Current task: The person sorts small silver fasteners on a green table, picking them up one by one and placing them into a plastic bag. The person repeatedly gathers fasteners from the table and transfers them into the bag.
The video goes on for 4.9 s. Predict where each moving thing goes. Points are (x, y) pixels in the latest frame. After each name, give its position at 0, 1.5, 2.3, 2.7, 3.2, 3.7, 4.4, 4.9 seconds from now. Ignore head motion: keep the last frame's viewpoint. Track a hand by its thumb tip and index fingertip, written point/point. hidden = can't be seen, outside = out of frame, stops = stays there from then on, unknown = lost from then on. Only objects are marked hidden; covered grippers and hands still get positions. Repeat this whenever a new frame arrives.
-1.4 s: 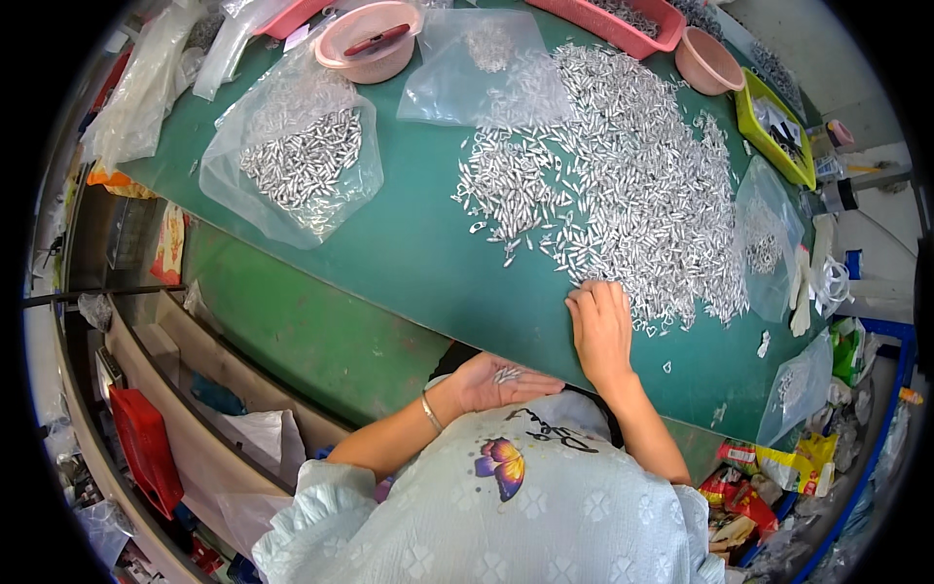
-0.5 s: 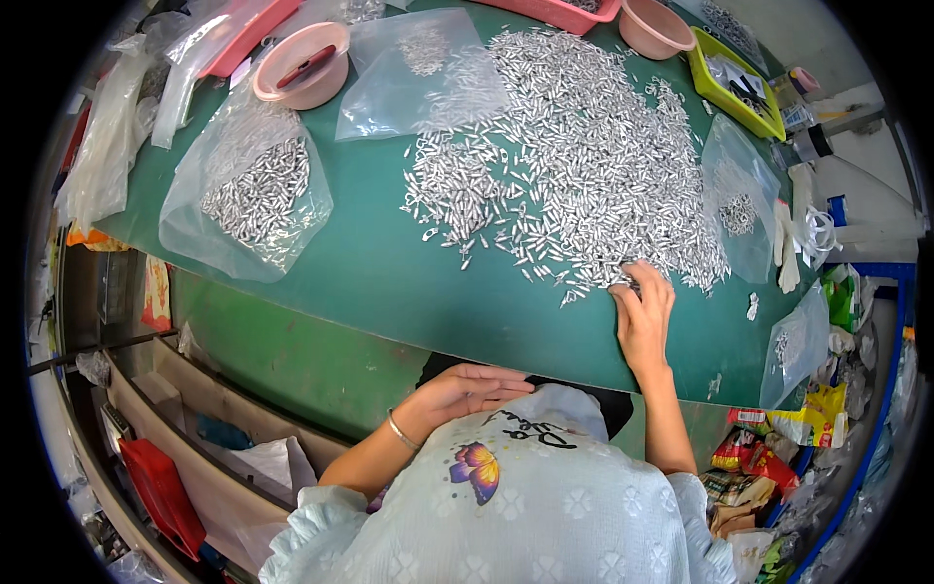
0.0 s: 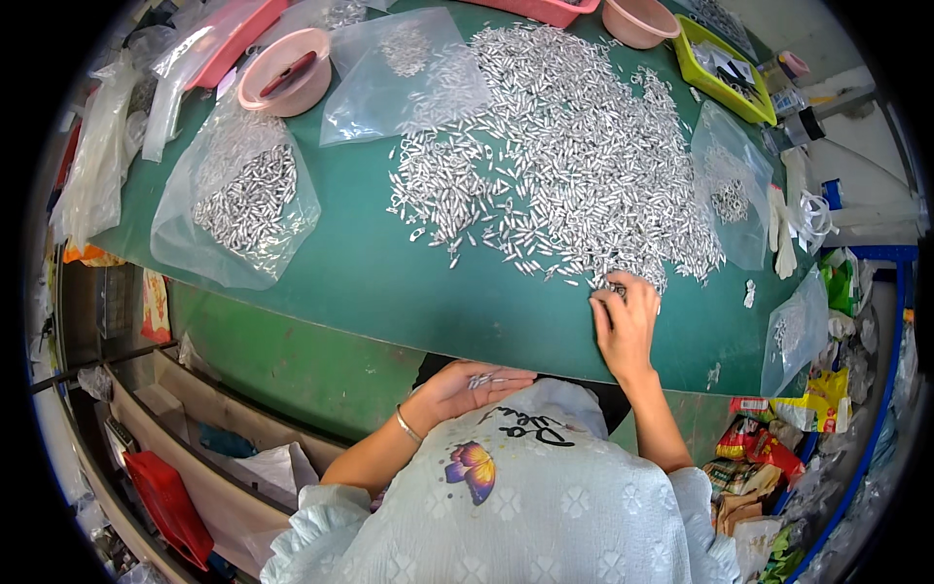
handful of silver fasteners: (483, 381) (499, 387) (506, 378) (506, 378) (495, 377) stops
left hand: (502, 362)/(524, 368) (516, 372)/(534, 373) (523, 355)/(543, 367) (512, 350)/(541, 364) (505, 356)/(524, 363) (503, 354)/(516, 361) stops
right hand: (596, 302)/(601, 290) (525, 396)/(521, 395) (571, 290)/(578, 279) (535, 366)/(530, 355) (527, 338)/(528, 329) (538, 281)/(538, 265) (533, 285)/(537, 278) (571, 176)/(565, 177)

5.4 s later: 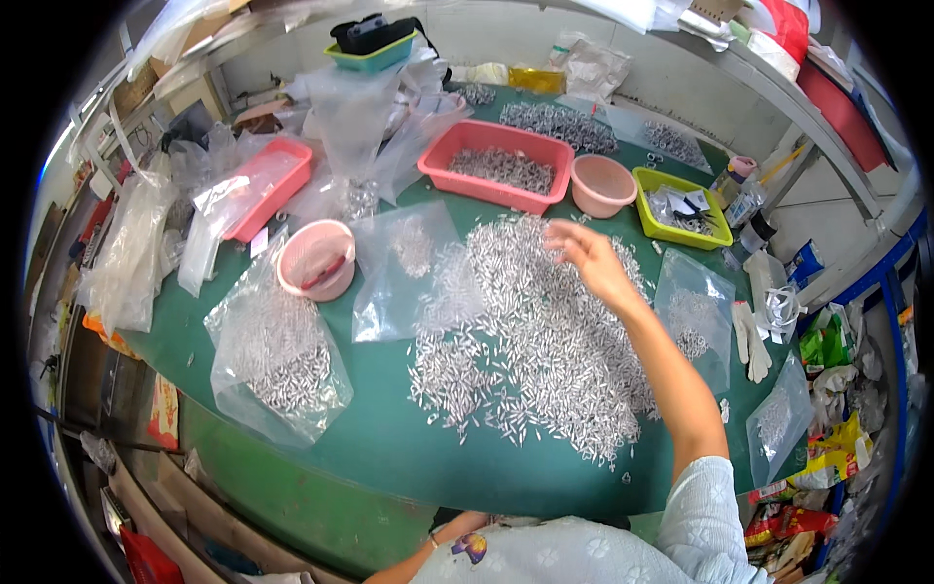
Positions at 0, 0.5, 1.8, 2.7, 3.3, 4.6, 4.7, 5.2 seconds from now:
handful of silver fasteners: (501, 520) (503, 520) (500, 521) (487, 517) (471, 516) (486, 519) (488, 520) (497, 520)
left hand: (496, 498)/(511, 500) (513, 496)/(534, 501) (507, 494)/(536, 503) (471, 481)/(512, 492) (467, 488)/(498, 495) (489, 495)/(511, 503) (492, 494)/(517, 502) (498, 488)/(529, 501)
right hand: (561, 244)/(548, 226) (518, 438)/(523, 421) (518, 478)/(516, 461) (490, 504)/(485, 485) (441, 488)/(435, 477) (527, 475)/(526, 455) (515, 476)/(513, 457) (515, 484)/(514, 471)

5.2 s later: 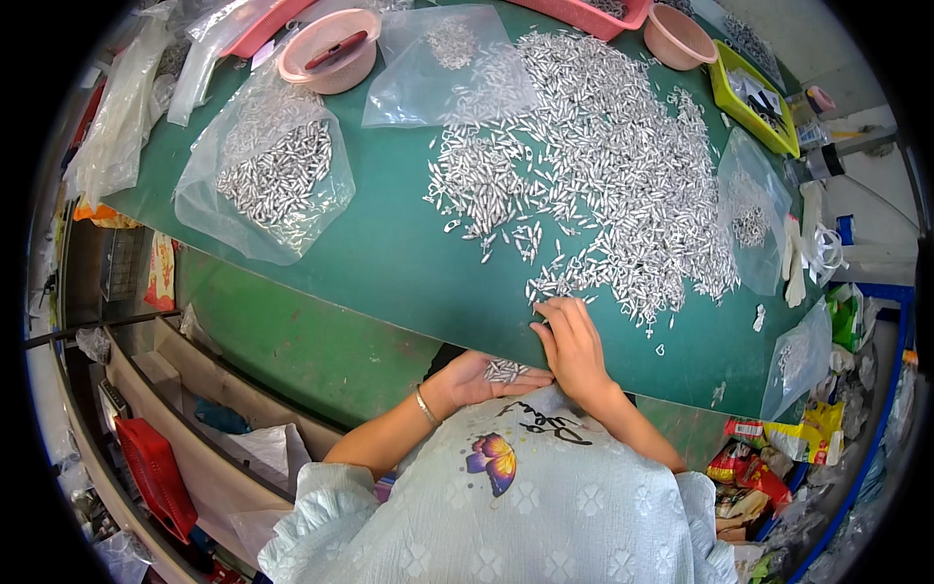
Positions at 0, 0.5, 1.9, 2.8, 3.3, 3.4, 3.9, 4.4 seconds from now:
left hand: (511, 333)/(543, 356) (510, 333)/(542, 353) (502, 341)/(531, 354) (502, 334)/(533, 353) (511, 349)/(534, 366) (510, 351)/(533, 365) (522, 354)/(534, 363) (533, 362)/(544, 370)
right hand: (536, 331)/(538, 312) (531, 324)/(541, 299) (515, 357)/(521, 333) (508, 319)/(505, 293) (545, 294)/(547, 279) (544, 311)/(547, 296) (557, 312)/(560, 285) (579, 326)/(582, 310)

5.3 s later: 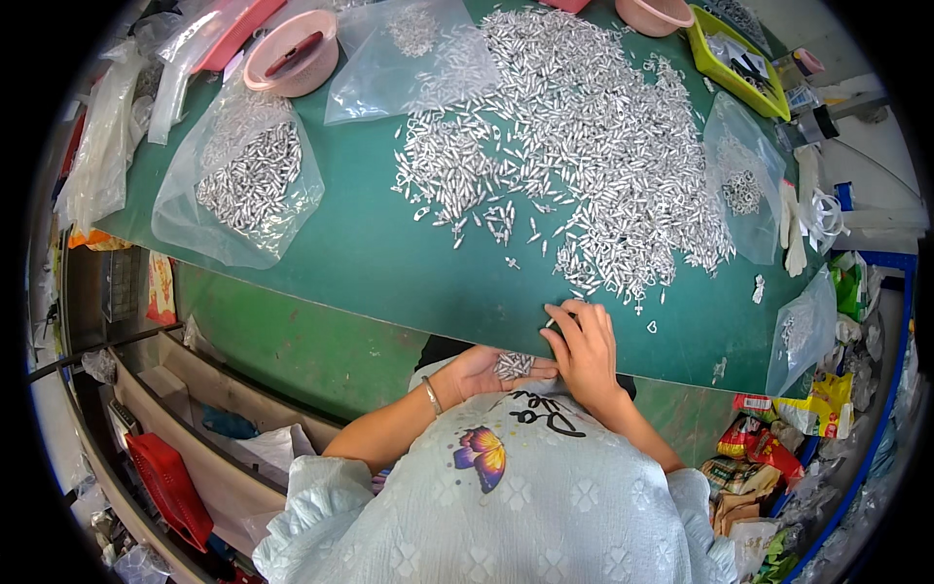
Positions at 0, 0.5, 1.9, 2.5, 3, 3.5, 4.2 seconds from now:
handful of silver fasteners: (514, 365) (509, 365) (522, 368) (528, 368) (530, 367) stops
left hand: (524, 331)/(545, 346) (527, 338)/(538, 351) (545, 349)/(550, 351) (548, 345)/(557, 352) (545, 339)/(559, 351) (560, 332)/(578, 353) (544, 337)/(561, 353)
right hand: (546, 333)/(548, 313) (598, 302)/(597, 291) (588, 291)/(596, 276) (588, 297)/(593, 282) (591, 311)/(588, 298) (583, 352)/(582, 342) (556, 380)/(557, 366)

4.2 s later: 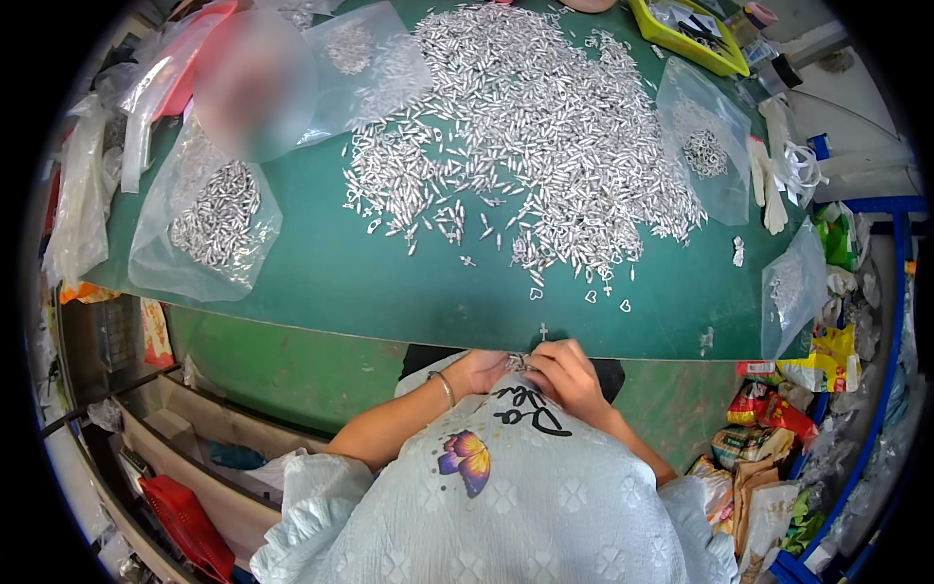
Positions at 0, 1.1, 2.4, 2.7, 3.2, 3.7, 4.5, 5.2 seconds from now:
handful of silver fasteners: (517, 362) (512, 361) (496, 359) (497, 358) (500, 359) (504, 360) (492, 361) (501, 363)
left hand: (520, 331)/(539, 344) (522, 330)/(539, 344) (513, 330)/(521, 337) (510, 333)/(519, 339) (513, 329)/(523, 333) (510, 330)/(529, 337) (499, 328)/(516, 331) (513, 338)/(532, 349)
right hand: (533, 372)/(531, 358) (533, 302)/(536, 294) (579, 277)/(583, 261) (519, 262)/(518, 242) (523, 311)/(523, 305) (539, 282)/(547, 275) (502, 346)/(501, 338) (513, 261)/(514, 248)

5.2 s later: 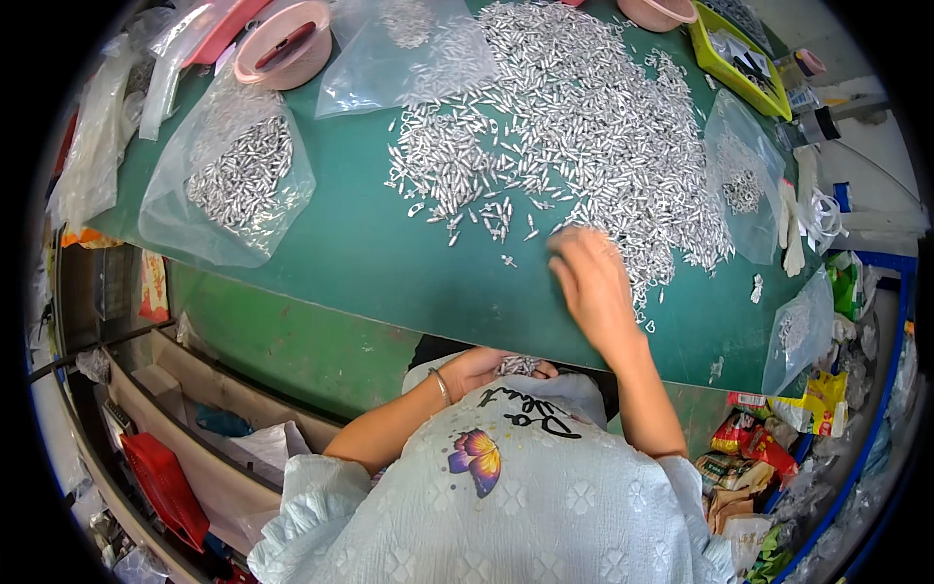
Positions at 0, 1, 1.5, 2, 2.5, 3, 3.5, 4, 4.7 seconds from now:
handful of silver fasteners: (518, 365) (514, 363) (517, 363) (517, 362) (513, 361) (408, 351) hidden hidden hidden
left hand: (533, 342)/(550, 355) (527, 334)/(544, 342) (532, 337)/(547, 344) (532, 342)/(544, 342) (522, 332)/(537, 344) (410, 327)/(431, 331) (198, 151)/(209, 131) (406, 213)/(420, 198) (612, 135)/(624, 99)
right hand: (552, 267)/(555, 255) (534, 345)/(537, 331) (541, 302)/(540, 291) (524, 232)/(524, 224) (547, 343)/(545, 336) (547, 327)/(546, 322) (547, 318)/(546, 315) (606, 275)/(612, 262) (621, 125)/(649, 107)

